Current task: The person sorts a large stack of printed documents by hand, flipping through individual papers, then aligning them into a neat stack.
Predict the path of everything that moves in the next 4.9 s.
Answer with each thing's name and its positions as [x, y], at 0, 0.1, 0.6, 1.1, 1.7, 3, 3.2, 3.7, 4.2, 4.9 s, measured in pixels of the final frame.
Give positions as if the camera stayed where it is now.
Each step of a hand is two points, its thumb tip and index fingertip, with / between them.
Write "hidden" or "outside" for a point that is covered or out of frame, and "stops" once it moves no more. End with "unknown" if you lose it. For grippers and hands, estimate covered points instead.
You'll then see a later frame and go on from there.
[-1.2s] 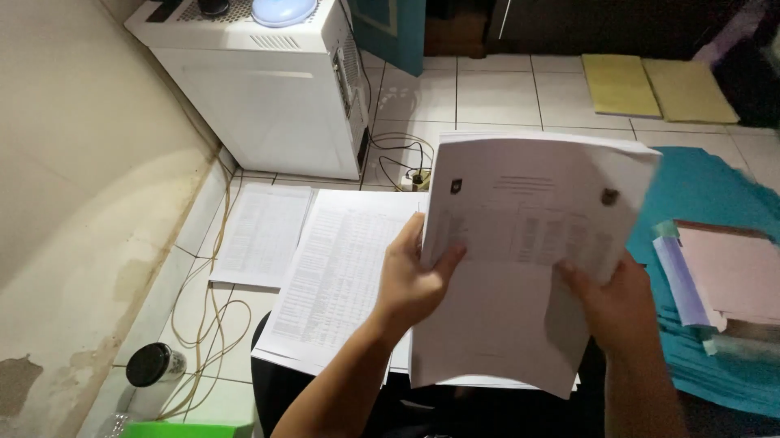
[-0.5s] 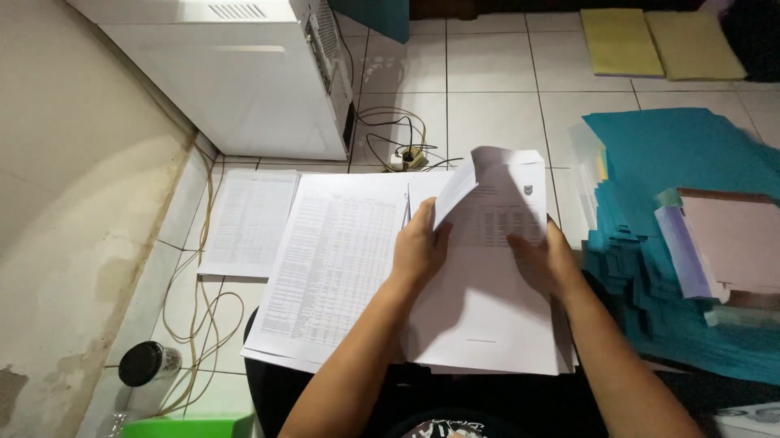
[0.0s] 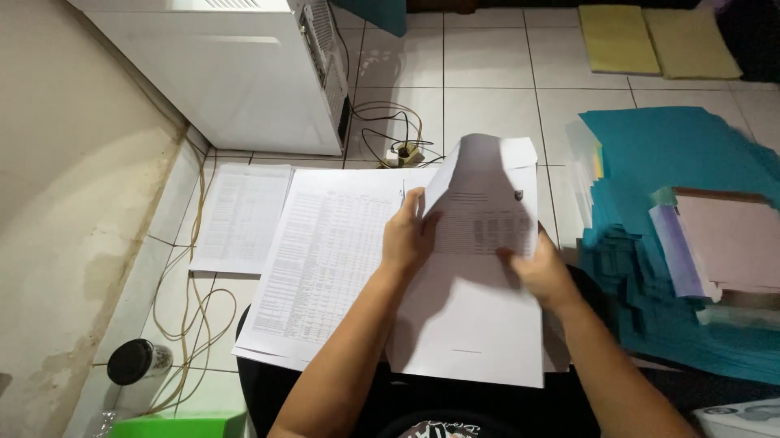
stack of printed white documents: [473, 265] [461, 273] [475, 256] [494, 268] [522, 287] [501, 257] [508, 238] [506, 262] [506, 253] [510, 261]
left hand: [435, 215]/[427, 196] [427, 200]/[409, 188] [430, 255]/[421, 224] [451, 260]/[450, 221] [445, 289]/[402, 244] [420, 271]/[405, 228] [435, 263]/[419, 246] [437, 279]/[411, 237] [436, 272]/[421, 251] [423, 276]/[367, 221]
right hand: [498, 256]/[513, 222] [493, 256]/[515, 224] [501, 248]/[518, 219] [498, 248]/[515, 224] [576, 300]/[582, 277] [555, 276]/[576, 240] [535, 265]/[542, 247] [541, 265]/[566, 243] [530, 273]/[545, 250] [542, 267]/[560, 241]

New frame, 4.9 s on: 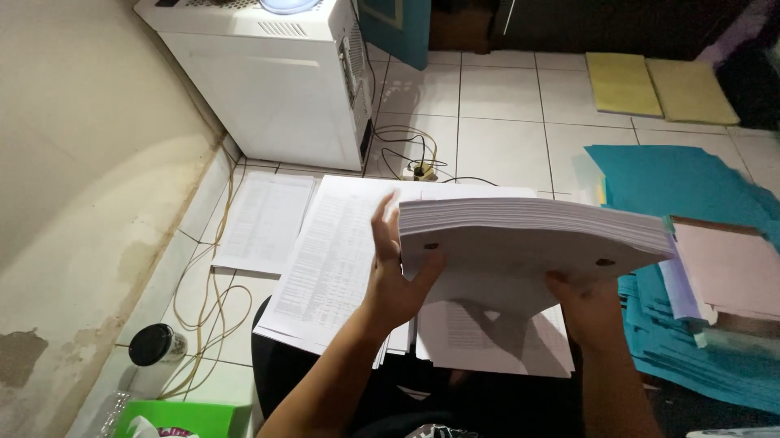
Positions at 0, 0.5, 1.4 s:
stack of printed white documents: [518, 252] [540, 246] [311, 199]
left hand: [443, 251]/[399, 200] [447, 271]/[436, 260] [275, 320]/[279, 304]
right hand: [545, 266]/[563, 245] [536, 284]/[558, 259] [362, 226]/[374, 189]

